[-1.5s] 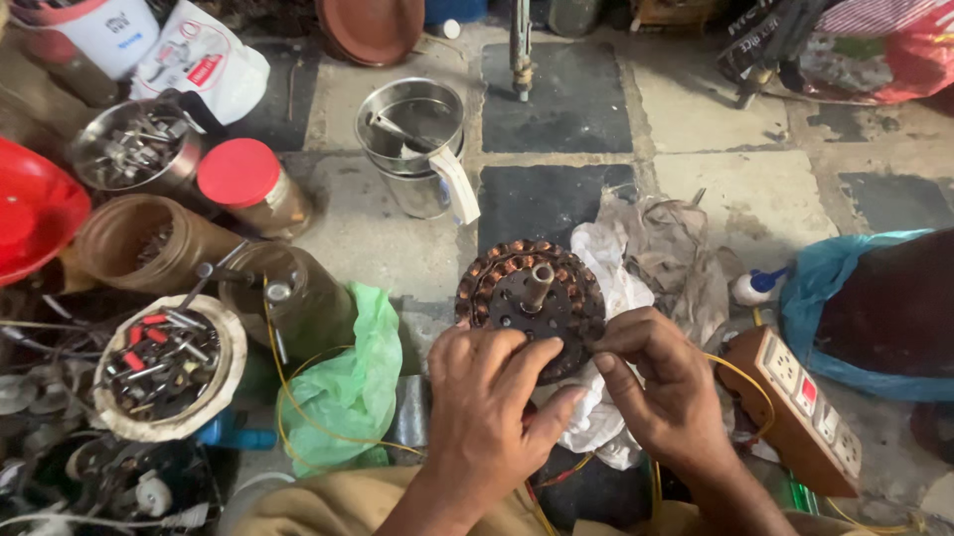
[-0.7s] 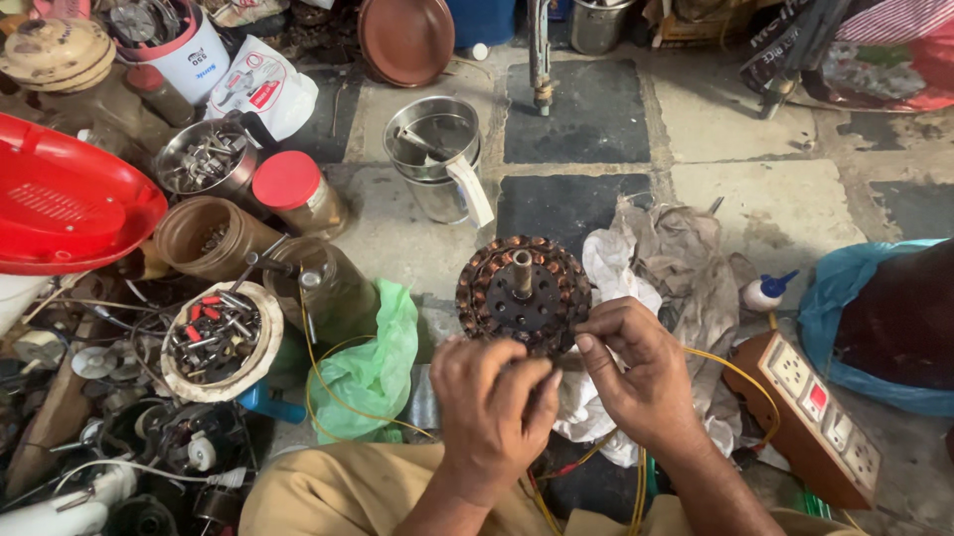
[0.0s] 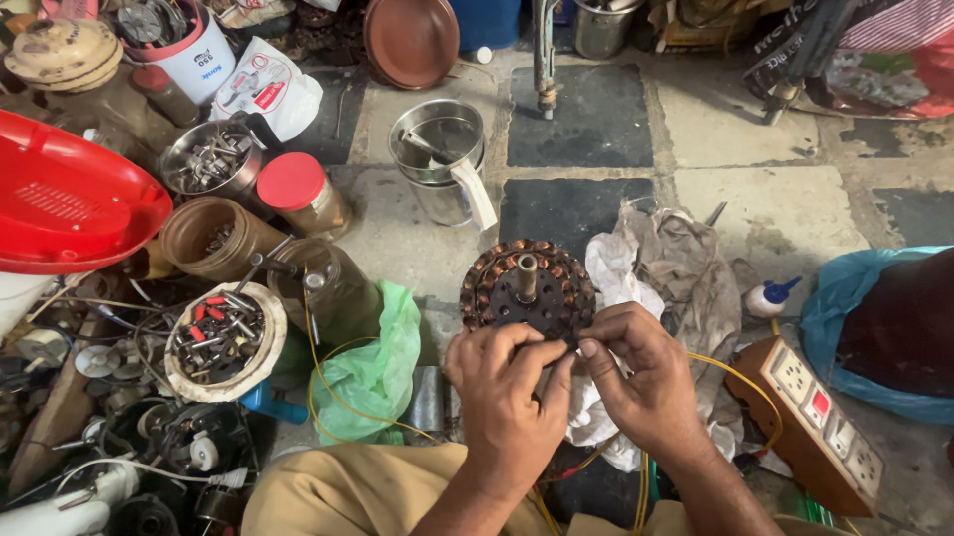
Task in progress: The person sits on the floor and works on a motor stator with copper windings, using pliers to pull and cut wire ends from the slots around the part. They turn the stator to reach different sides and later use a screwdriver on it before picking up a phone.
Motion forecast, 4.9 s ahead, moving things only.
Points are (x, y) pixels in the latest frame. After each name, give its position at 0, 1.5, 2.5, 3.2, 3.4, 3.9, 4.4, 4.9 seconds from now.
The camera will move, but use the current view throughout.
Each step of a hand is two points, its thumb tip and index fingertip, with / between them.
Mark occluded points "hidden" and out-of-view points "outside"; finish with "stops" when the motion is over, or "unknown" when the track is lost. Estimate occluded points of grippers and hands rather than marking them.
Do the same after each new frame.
green-handled scissors: hidden hidden (684, 475) (676, 501) (673, 510) (667, 529) (628, 429) (633, 435)
left hand: (573, 362)/(559, 347) (537, 362)/(532, 353) (548, 354)/(548, 345) (460, 342)/(447, 301) (464, 366)/(441, 315) (577, 363)/(516, 289) (573, 366)/(525, 308) (571, 363)/(527, 315)
right hand: (586, 344)/(590, 341) (584, 343)/(588, 338) (770, 343)/(767, 348) (650, 422)/(654, 417) (638, 409)/(678, 387) outside/(652, 528) (697, 485)/(699, 437) (686, 492)/(688, 464)

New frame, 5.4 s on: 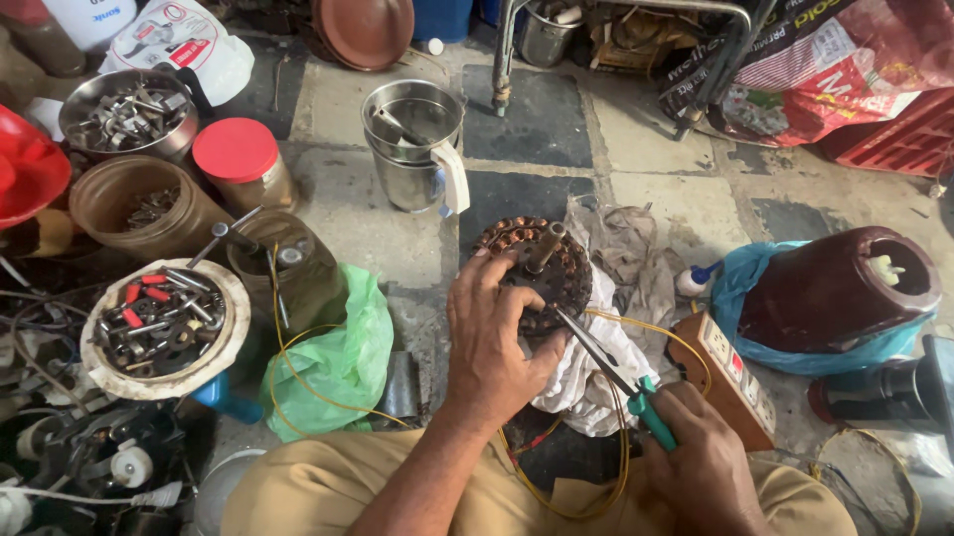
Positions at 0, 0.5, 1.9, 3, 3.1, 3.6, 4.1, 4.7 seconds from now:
green-handled scissors: (626, 387) (708, 378) (626, 425) (622, 410) (621, 409) (616, 406) (623, 403) (625, 393)
left hand: (561, 337)/(534, 302) (568, 335)/(536, 302) (567, 337)/(562, 322) (561, 341)/(543, 288) (561, 340)/(542, 287) (559, 339)/(542, 290) (563, 340)/(543, 293) (567, 340)/(547, 304)
right hand: (653, 437)/(649, 403) (687, 408)/(698, 373) (640, 485)/(634, 474) (639, 468)/(634, 444) (634, 464)/(629, 440) (629, 457)/(626, 436) (633, 448)/(633, 431) (647, 453)/(643, 431)

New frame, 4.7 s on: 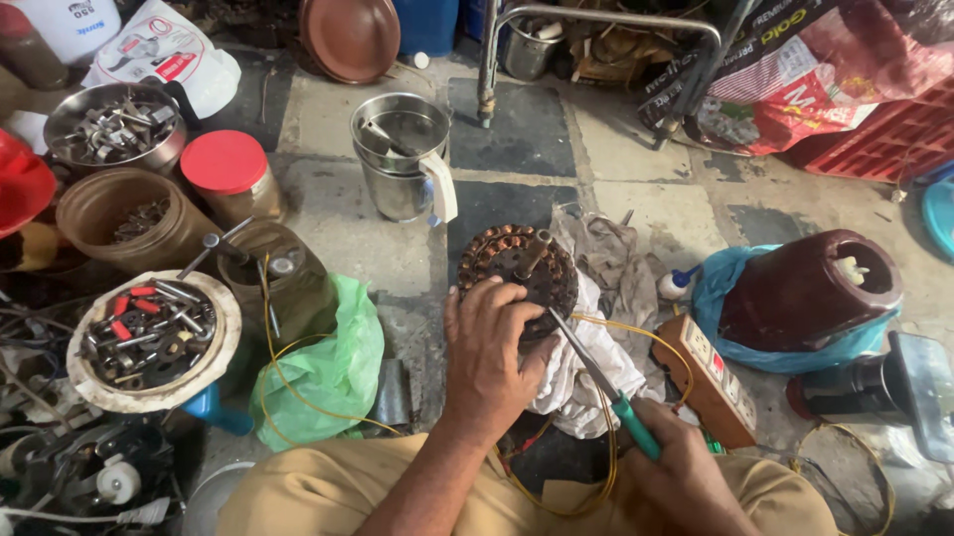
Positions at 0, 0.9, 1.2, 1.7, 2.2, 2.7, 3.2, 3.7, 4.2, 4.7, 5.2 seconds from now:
motor stator with copper windings: (517, 281) (516, 281) (515, 280) (517, 280) (516, 280) (516, 278) (516, 280) (519, 280) (495, 278) (513, 281) (517, 282)
green-handled scissors: (611, 393) (638, 436) (613, 425) (601, 427) (589, 429) (610, 427) (645, 407) (642, 347) (641, 339) (643, 341) (605, 390)
left hand: (554, 344)/(535, 309) (554, 347)/(551, 331) (552, 347)/(549, 339) (551, 343)/(547, 339) (551, 344)/(546, 338) (559, 340)/(560, 319) (545, 344)/(553, 344) (555, 350)/(534, 306) (453, 281)/(452, 259) (505, 348)/(494, 313) (497, 341)/(487, 342)
right hand: (635, 453)/(631, 432) (635, 509)/(618, 477) (624, 473)/(618, 442) (618, 492)/(603, 471) (604, 504)/(591, 494) (617, 494)/(602, 472) (653, 455)/(649, 427) (655, 391)/(657, 363) (652, 384)/(650, 360) (656, 386)/(655, 361) (618, 423)/(609, 393)

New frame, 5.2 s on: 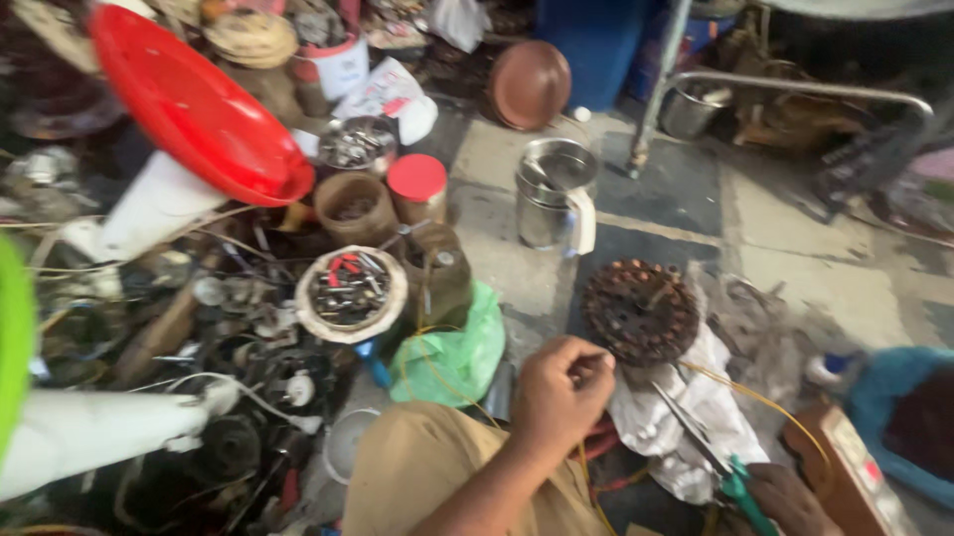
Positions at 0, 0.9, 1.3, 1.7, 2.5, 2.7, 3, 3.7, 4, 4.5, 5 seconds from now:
green-handled scissors: (715, 460) (673, 461) (653, 454) (642, 442) (633, 402) (634, 395) (635, 399) (671, 485) (720, 476) (667, 421) (659, 396)
left hand: (608, 362)/(598, 362) (606, 371)/(602, 362) (607, 370)/(603, 363) (613, 369)/(602, 366) (619, 374)/(605, 373) (618, 374)/(605, 372) (618, 373)/(608, 370) (593, 369)/(596, 337) (620, 358)/(617, 347) (621, 365)/(611, 361) (621, 369)/(617, 359)
right hand: (725, 501)/(720, 464) (700, 535)/(687, 511) (674, 532)/(663, 510) (661, 523)/(647, 487) (640, 470)/(634, 452) (644, 464)/(637, 448) (638, 472)/(625, 444) (666, 532)/(653, 503) (706, 525)/(703, 483) (679, 483)/(686, 436) (678, 457)/(675, 425)

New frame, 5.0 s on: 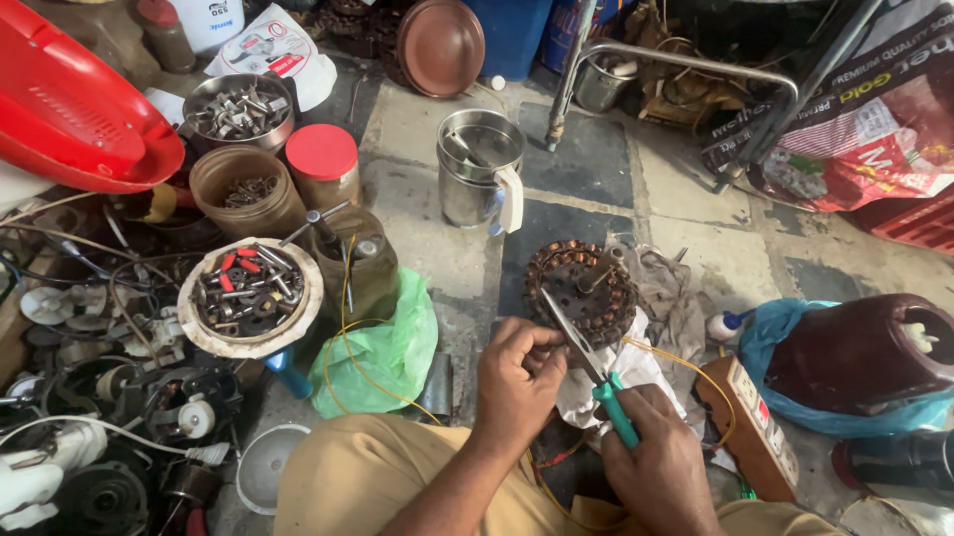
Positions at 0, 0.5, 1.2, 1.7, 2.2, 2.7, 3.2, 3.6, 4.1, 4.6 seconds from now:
green-handled scissors: (596, 372) (592, 351) (621, 396) (622, 388) (618, 397) (741, 387) (619, 460) (579, 451) (573, 444) (577, 438)
right hand: (617, 429)/(612, 399) (621, 415)/(612, 368) (649, 455)/(645, 409) (650, 443)/(644, 413) (643, 453)/(634, 432) (714, 436)/(712, 401) (610, 526)/(601, 497) (611, 533)/(579, 500) (581, 513)/(587, 502) (606, 519)/(598, 499)

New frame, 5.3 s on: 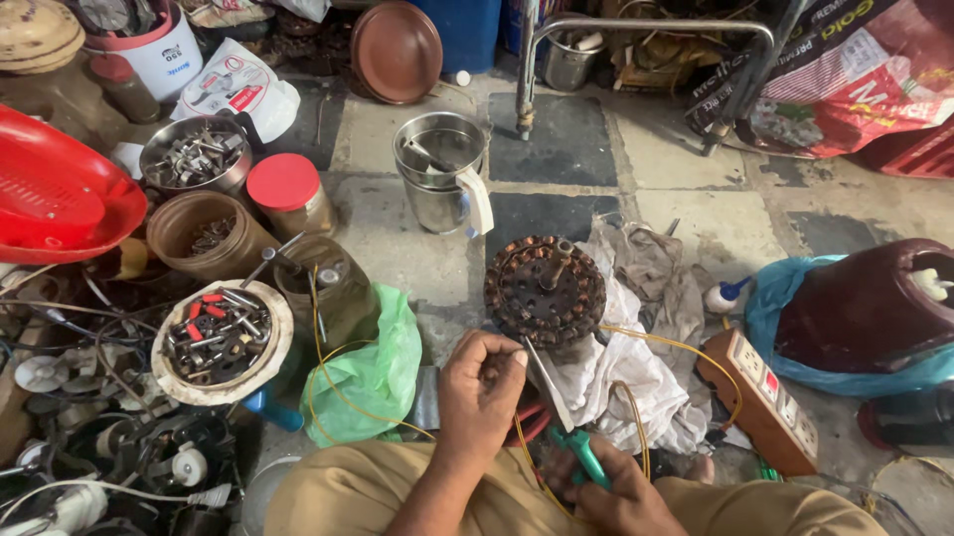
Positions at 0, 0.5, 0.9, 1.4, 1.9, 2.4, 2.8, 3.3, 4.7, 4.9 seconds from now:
green-handled scissors: (568, 426) (568, 425) (572, 428) (588, 429) (756, 415) (644, 439) (638, 383) (636, 367) (634, 376) (641, 380)
left hand: (522, 355)/(515, 356) (521, 359)/(513, 359) (514, 355)/(517, 351) (556, 370)/(543, 323) (554, 355)/(547, 331) (558, 354)/(553, 336) (530, 344)/(531, 295) (525, 344)/(527, 303) (529, 345)/(531, 315) (532, 345)/(531, 315)
right hand: (581, 495)/(563, 469) (591, 490)/(569, 468) (599, 491)/(572, 445) (604, 515)/(601, 495) (743, 532)/(728, 503) (669, 491)/(661, 457) (682, 444)/(666, 396) (683, 409)/(670, 377) (679, 425)/(658, 390) (681, 427)/(672, 409)

